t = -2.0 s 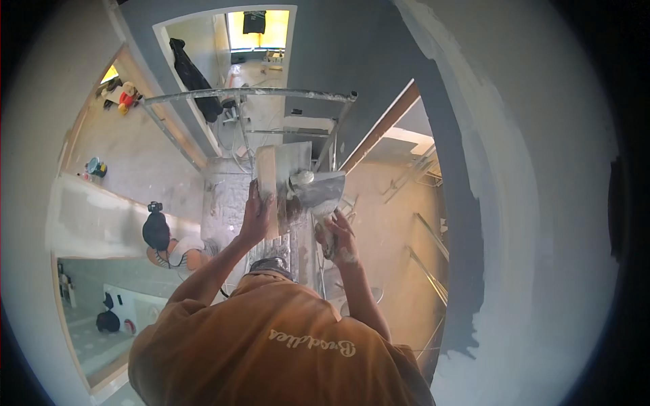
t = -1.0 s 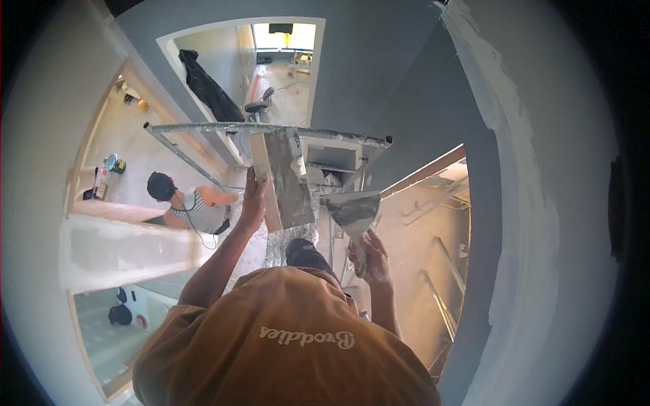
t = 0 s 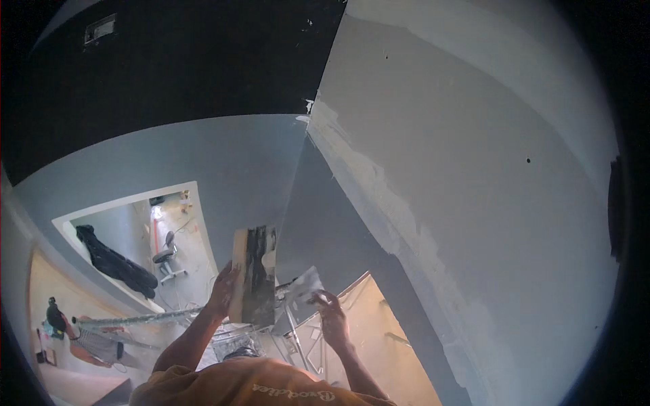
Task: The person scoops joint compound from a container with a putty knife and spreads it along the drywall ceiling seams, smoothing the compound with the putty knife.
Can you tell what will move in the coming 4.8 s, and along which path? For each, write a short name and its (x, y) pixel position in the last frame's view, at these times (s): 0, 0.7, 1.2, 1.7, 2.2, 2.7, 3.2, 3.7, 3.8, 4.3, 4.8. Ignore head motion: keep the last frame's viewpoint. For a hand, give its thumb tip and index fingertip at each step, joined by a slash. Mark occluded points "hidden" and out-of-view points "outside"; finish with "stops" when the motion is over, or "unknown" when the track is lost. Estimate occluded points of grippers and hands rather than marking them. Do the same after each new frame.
wide drywall scraper with cream grip: (254, 276) (264, 225) (272, 231) (292, 268) (295, 286) (301, 288) (306, 283) (311, 288) (315, 286) (352, 259) (306, 226)
metal putty knife: (304, 297) (314, 257) (312, 236) (418, 72) (444, 33) (471, 47) (429, 28) (492, 55) (503, 63) (540, 116) (420, 71)
left hand: (237, 271)/(242, 260) (251, 223)/(245, 211) (260, 234)/(257, 217) (279, 258)/(281, 247) (285, 276)/(286, 264) (290, 278)/(294, 266) (294, 271)/(299, 263) (300, 276)/(303, 266) (304, 274)/(309, 264) (335, 249)/(348, 240) (287, 216)/(304, 213)
right hand: (323, 311)/(316, 296) (325, 275)/(322, 265) (322, 257)/(320, 249) (456, 120)/(437, 84) (480, 43)/(456, 31) (512, 60)/(482, 44) (455, 37)/(438, 28) (526, 75)/(498, 51) (538, 86)/(509, 57) (576, 169)/(547, 125) (453, 91)/(433, 77)

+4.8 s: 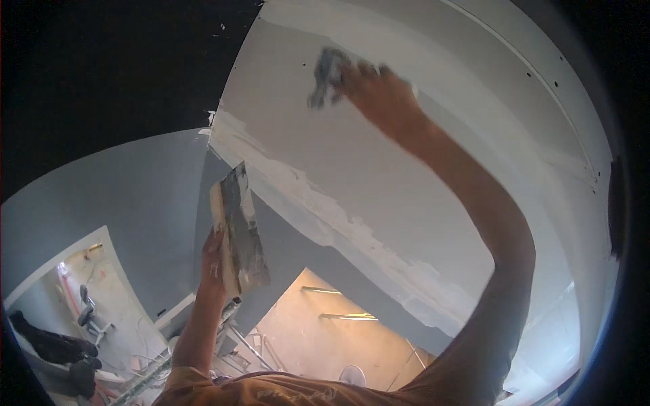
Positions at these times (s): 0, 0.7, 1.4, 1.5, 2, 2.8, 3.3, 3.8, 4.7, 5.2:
wide drywall scraper with cream grip: (240, 231) (259, 252) (296, 253) (283, 250) (285, 252) (278, 283) (288, 277) (311, 289) (296, 289) (306, 278)
metal putty knife: (331, 77) (424, 78) (344, 252) (363, 250) (342, 267) (431, 83) (461, 111) (509, 158) (483, 127) (503, 164)
left hand: (219, 228)/(233, 220) (243, 247)/(250, 236) (278, 243)/(287, 232) (267, 246)/(271, 232) (274, 262)/(260, 239) (267, 283)/(256, 266) (276, 275)/(262, 258) (301, 288)/(288, 268) (286, 285)/(271, 267) (296, 274)/(283, 256)
right hand: (358, 92)/(342, 82) (451, 94)/(434, 78) (368, 270)/(357, 259) (373, 277)/(368, 268) (357, 288)/(346, 273) (459, 100)/(440, 82) (489, 134)/(472, 113) (529, 184)/(517, 162) (506, 151)/(492, 129) (526, 186)/(510, 166)

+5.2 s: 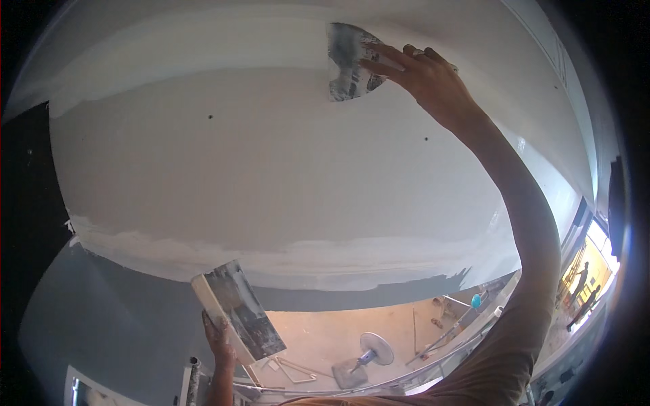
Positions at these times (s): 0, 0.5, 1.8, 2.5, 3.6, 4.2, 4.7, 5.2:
wide drywall scraper with cream grip: (238, 313) (253, 303) (186, 308) (171, 283) (133, 329) (130, 308) (150, 324) (145, 286)
metal putty knife: (359, 62) (358, 81) (305, 52) (221, 243) (76, 99) (107, 78) (86, 93) (134, 68)
left hand: (223, 318)/(206, 304) (239, 307)/(230, 291) (172, 314)/(170, 298) (156, 288)/(153, 269) (128, 342)/(118, 338) (124, 330)/(113, 318) (145, 344)/(133, 332) (130, 295)/(125, 283)
right hand: (409, 69)/(370, 57) (414, 95)/(371, 86) (348, 54)/(311, 43) (266, 246)/(230, 251) (94, 90)/(81, 94) (120, 72)/(106, 76) (99, 87)/(97, 85) (156, 57)/(138, 62)

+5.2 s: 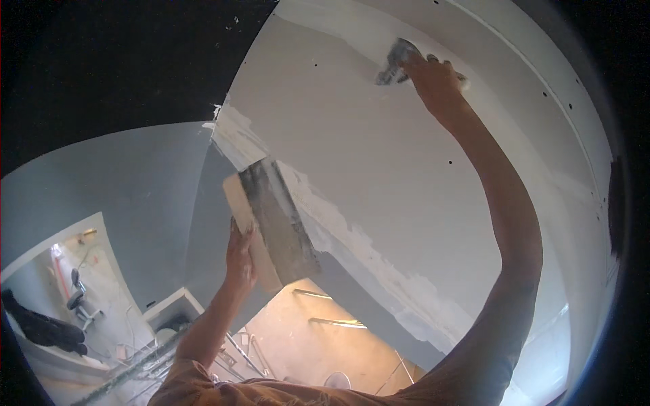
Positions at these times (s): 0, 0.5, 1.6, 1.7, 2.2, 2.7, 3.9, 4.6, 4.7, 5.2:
wide drywall scraper with cream grip: (271, 226) (290, 137) (247, 129) (246, 142) (236, 119) (246, 135) (246, 198) (309, 194) (327, 199) (387, 249)
metal putty knife: (401, 62) (331, 126) (310, 110) (321, 81) (344, 109) (322, 103) (333, 25) (396, 56) (409, 63) (465, 111)
left hand: (253, 224)/(247, 206) (267, 126)/(280, 119) (234, 134)/(217, 114) (230, 141)/(224, 127) (216, 115)/(217, 105) (229, 136)/(216, 117) (220, 205)/(213, 185) (270, 199)/(270, 172) (290, 206)/(287, 177) (363, 253)/(354, 218)
right hand: (426, 74)/(407, 61) (382, 148)/(346, 130) (331, 136)/(321, 126) (335, 126)/(328, 112) (354, 150)/(343, 129) (334, 134)/(330, 122) (347, 34)/(342, 27) (425, 69)/(410, 55) (439, 79)/(422, 63) (493, 129)/(478, 108)

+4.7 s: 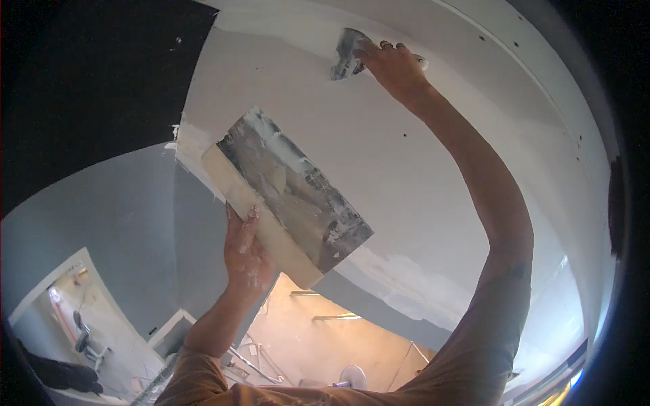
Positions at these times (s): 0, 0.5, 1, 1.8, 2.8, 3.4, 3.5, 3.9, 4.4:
wide drywall scraper with cream grip: (286, 197) (355, 234) (406, 266) (445, 288) (374, 383) outside outside outside outside
metal putty knife: (351, 54) (413, 88) (476, 133) (521, 184) hidden outside outside outside outside
left hand: (252, 210)/(247, 184) (329, 242)/(317, 211) (392, 278)/(374, 242) (437, 298)/(425, 268) (368, 369)/(372, 363) (390, 399)/(389, 398) (394, 404)/(391, 403) outside outside
right hand: (383, 62)/(364, 51) (446, 99)/(427, 82) (500, 147)/(487, 130) (538, 196)/(531, 181) outside outside outside outside outside

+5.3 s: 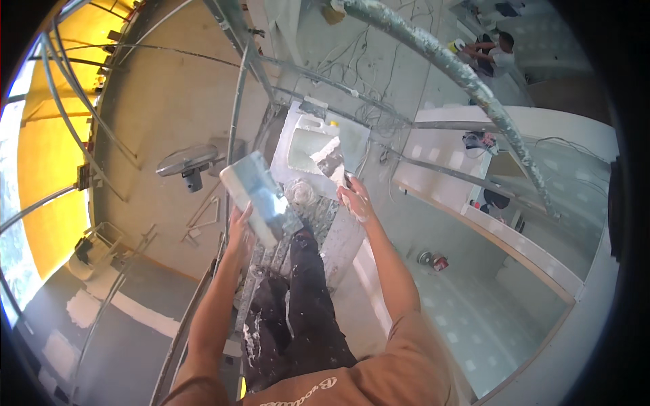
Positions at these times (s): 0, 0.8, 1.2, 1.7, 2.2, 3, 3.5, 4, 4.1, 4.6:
wide drywall scraper with cream grip: (261, 198) (221, 237) (139, 382) (126, 357) outside outside outside outside stops
metal putty knife: (331, 163) (286, 322) outside hidden hidden hidden hidden outside outside outside
left hand: (251, 203)/(248, 190) (180, 245)/(207, 193) (111, 392)/(105, 354) (110, 366)/(113, 344) outside outside outside outside stops
right hand: (341, 185)/(340, 181) (367, 330)/(326, 363) outside outside unknown

